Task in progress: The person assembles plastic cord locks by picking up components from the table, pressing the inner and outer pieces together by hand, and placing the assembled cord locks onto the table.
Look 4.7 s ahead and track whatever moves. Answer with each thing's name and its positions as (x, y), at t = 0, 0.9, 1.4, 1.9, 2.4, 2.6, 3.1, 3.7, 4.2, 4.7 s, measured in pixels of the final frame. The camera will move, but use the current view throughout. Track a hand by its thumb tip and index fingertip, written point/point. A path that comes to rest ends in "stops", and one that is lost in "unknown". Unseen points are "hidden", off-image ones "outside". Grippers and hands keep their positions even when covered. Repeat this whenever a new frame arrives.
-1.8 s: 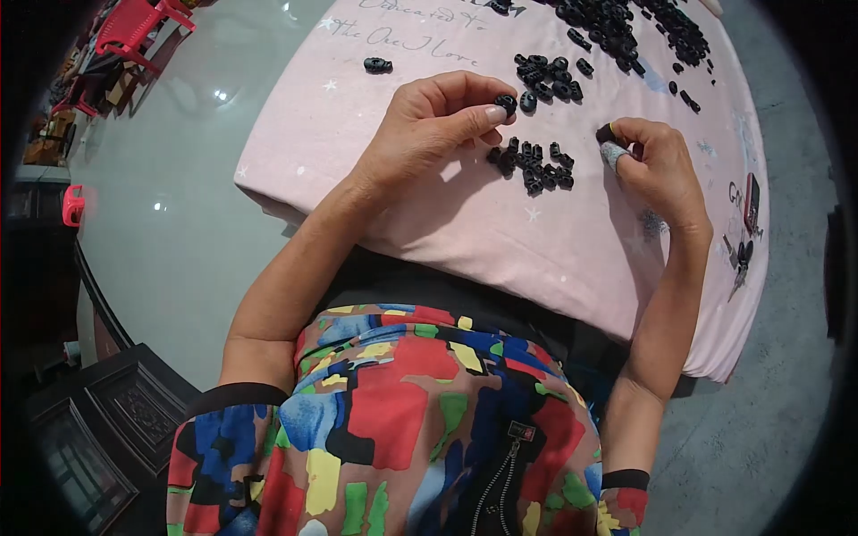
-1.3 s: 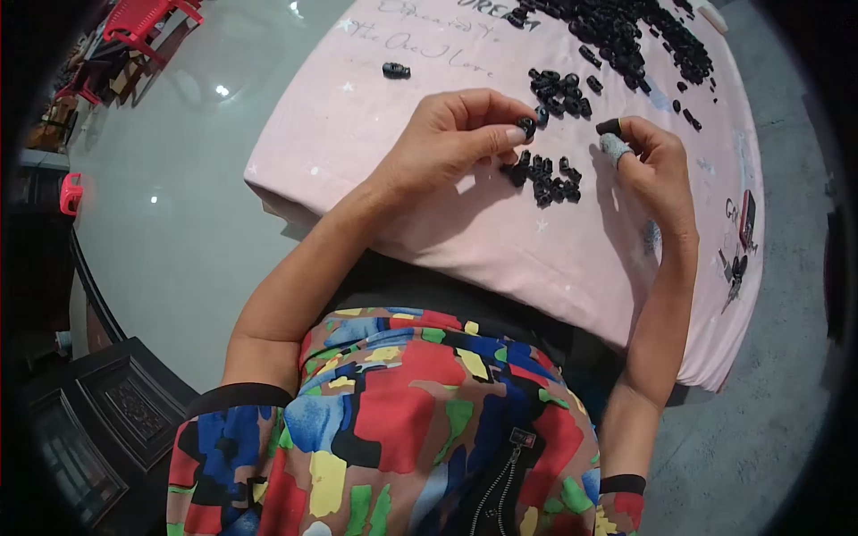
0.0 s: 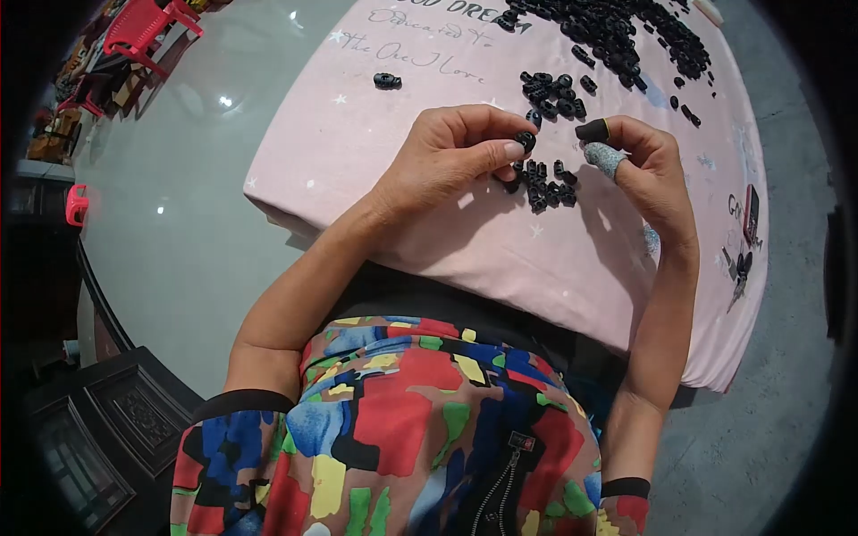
black cord lock outer shell: (524, 142) (524, 148) (523, 142) (479, 114) (493, 129) (489, 125) (490, 130) (496, 133) (506, 141) (508, 142)
left hand: (520, 154)/(531, 136) (520, 158)/(532, 140) (517, 150)/(525, 139) (476, 126)/(488, 106) (488, 141)/(497, 124) (484, 136)/(493, 120) (488, 138)/(496, 124) (489, 145)/(499, 126) (499, 153)/(507, 136) (502, 152)/(512, 137)
right hand: (596, 151)/(582, 135) (615, 159)/(601, 141) (556, 163)/(550, 137) (562, 150)/(555, 133) (531, 161)/(523, 150) (554, 149)/(542, 136) (539, 167)/(530, 153) (539, 145)/(537, 137) (545, 137)/(529, 126) (543, 145)/(526, 133)

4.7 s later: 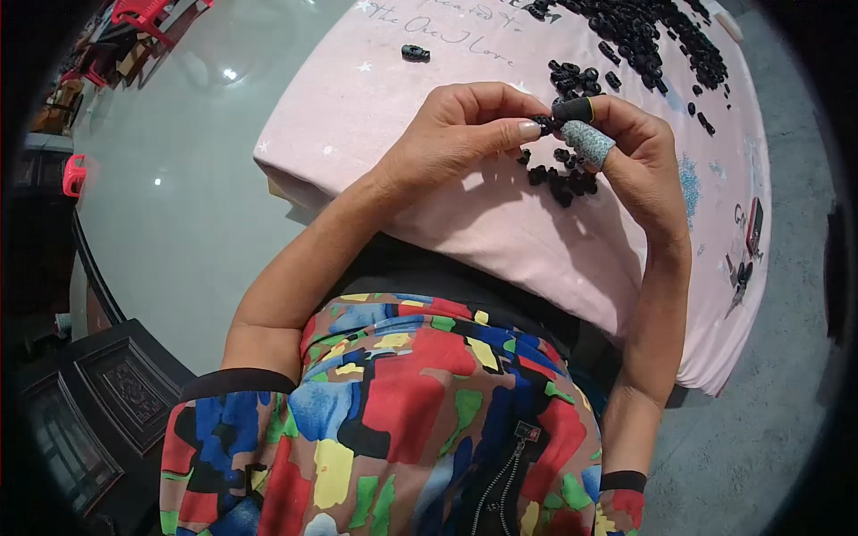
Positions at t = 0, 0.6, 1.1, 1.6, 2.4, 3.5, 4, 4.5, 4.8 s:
black cord lock inner plunger: (556, 123) (554, 129) (553, 134) (549, 140) (553, 126) (556, 127) stops

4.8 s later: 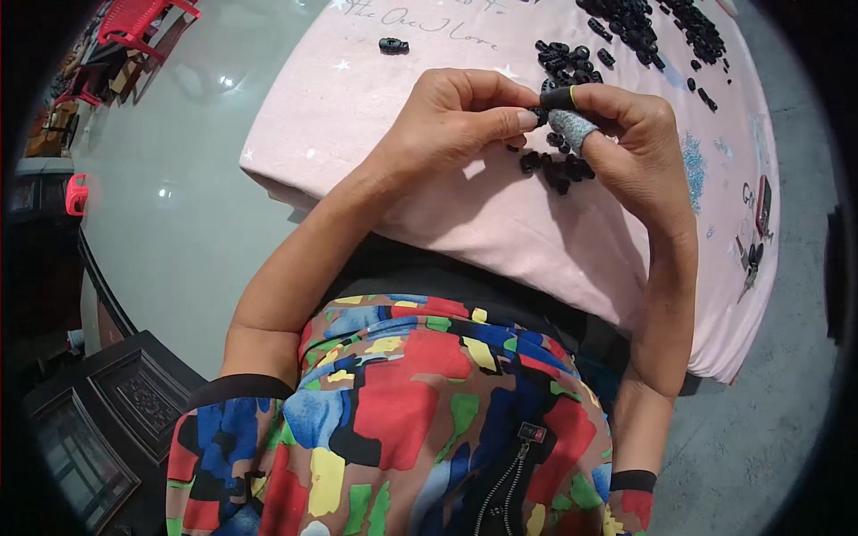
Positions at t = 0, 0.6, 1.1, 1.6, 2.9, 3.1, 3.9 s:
black cord lock outer shell: (538, 117) (552, 108) (553, 105) (555, 97) (549, 100) (551, 104) (548, 116)
black cord lock inner plunger: (546, 114) (559, 104) hidden hidden (570, 91) (562, 97) (556, 111)
left hand: (531, 122)/(540, 108) (547, 115)/(551, 101) (552, 114)/(555, 105) (551, 104)/(555, 100) (545, 107)/(553, 89) (544, 112)/(549, 94) (538, 117)/(546, 106)
right hand: (577, 123)/(558, 106) (583, 114)/(570, 106) (591, 118)/(573, 102) (588, 116)/(574, 91) (593, 101)/(575, 74) (586, 105)/(566, 84) (579, 117)/(563, 102)

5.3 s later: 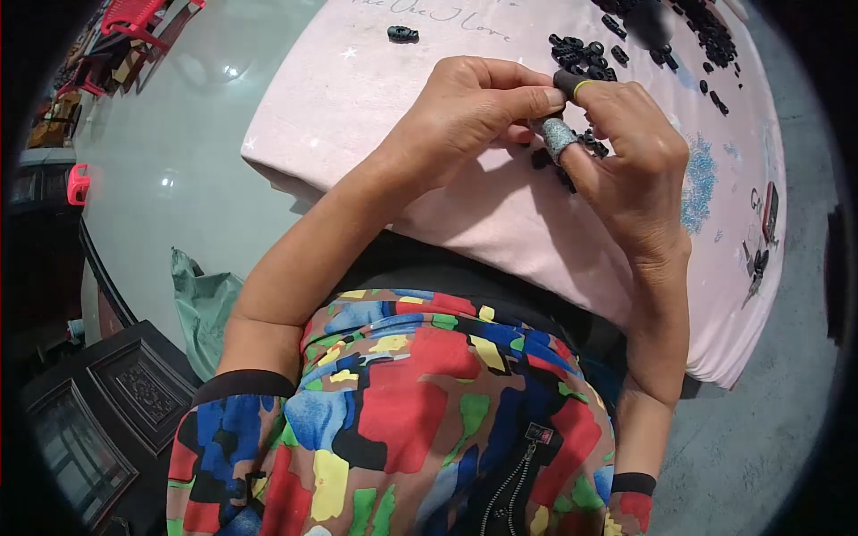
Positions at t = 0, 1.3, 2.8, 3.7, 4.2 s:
black cord lock inner plunger: hidden (565, 96) (552, 111) (546, 113) (555, 94)
left hand: (554, 99)/(558, 96) (547, 114)/(556, 115) (527, 118)/(537, 110) (529, 116)/(538, 114) (536, 102)/(545, 102)
right hand: (573, 131)/(574, 92) (579, 131)/(578, 89) (588, 134)/(573, 110) (579, 141)/(571, 129) (558, 128)/(563, 86)

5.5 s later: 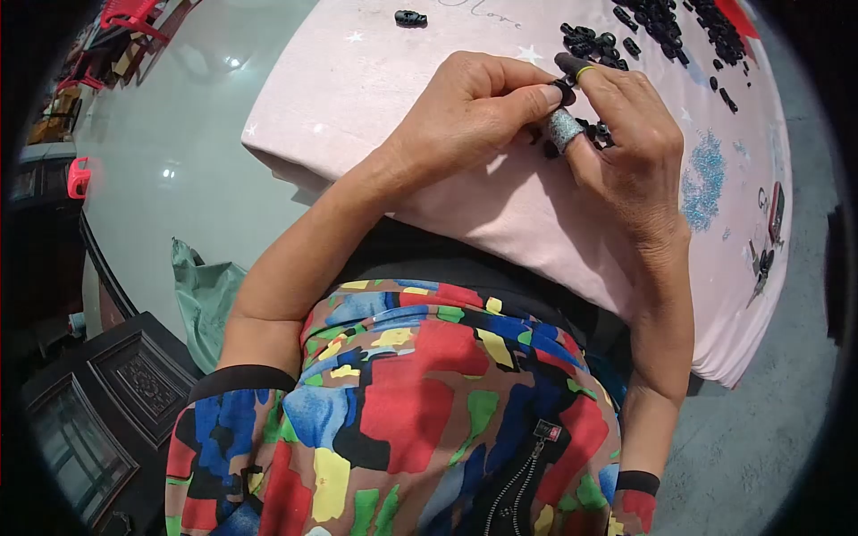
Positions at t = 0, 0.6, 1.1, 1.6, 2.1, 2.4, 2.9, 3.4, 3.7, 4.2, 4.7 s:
black cord lock outer shell: (563, 94) (556, 96) (558, 104) (552, 94) (560, 91) (556, 97) (556, 94) (565, 92) (564, 90) (596, 76) (609, 69)
black cord lock inner plunger: (568, 83) (564, 94) (566, 102) (560, 88) (566, 83) (560, 86) (559, 84) (571, 77) (579, 73) (593, 66) (603, 58)
left hand: (554, 100)/(565, 101) (543, 101)/(553, 92) (547, 109)/(554, 100) (544, 97)/(551, 95) (551, 96)/(556, 92) (545, 96)/(554, 98) (551, 94)/(559, 93) (556, 86)/(567, 108) (558, 89)/(562, 108) (533, 67)/(548, 96) (561, 68)/(572, 106)
right hand: (576, 117)/(579, 75) (597, 116)/(583, 88) (598, 119)/(584, 97) (576, 127)/(570, 88) (570, 115)/(575, 78) (571, 116)/(572, 80) (569, 120)/(568, 80) (581, 115)/(572, 69) (575, 116)/(572, 65) (586, 102)/(568, 57) (604, 97)/(577, 57)

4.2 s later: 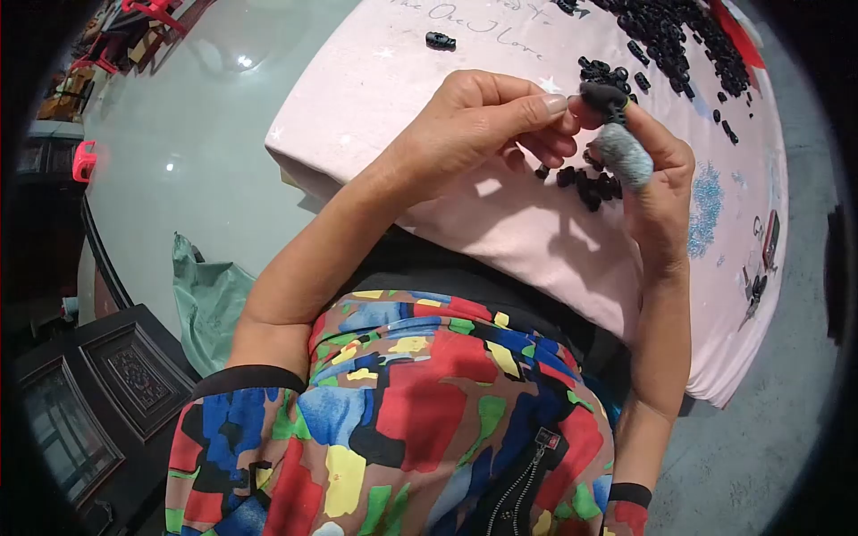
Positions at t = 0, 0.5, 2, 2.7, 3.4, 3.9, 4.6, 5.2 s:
black cord lock outer shell: (613, 114) (625, 108) (638, 109) (620, 97) (491, 52) (453, 51) stops
black cord lock inner plunger: (610, 105) (620, 99) (644, 100) (573, 70) (500, 50) (475, 48) stops
left hand: (558, 103)/(567, 128) (585, 107)/(589, 140) (552, 103)/(562, 123) (557, 105)/(566, 125) (490, 62)/(491, 59) (554, 145)/(540, 173) unknown
right hand: (602, 137)/(588, 94) (619, 134)/(597, 95) (625, 121)/(644, 101) (622, 123)/(616, 101) (613, 116)/(620, 96) (663, 142)/(664, 155) (649, 164)/(641, 147) (643, 159)/(632, 153)

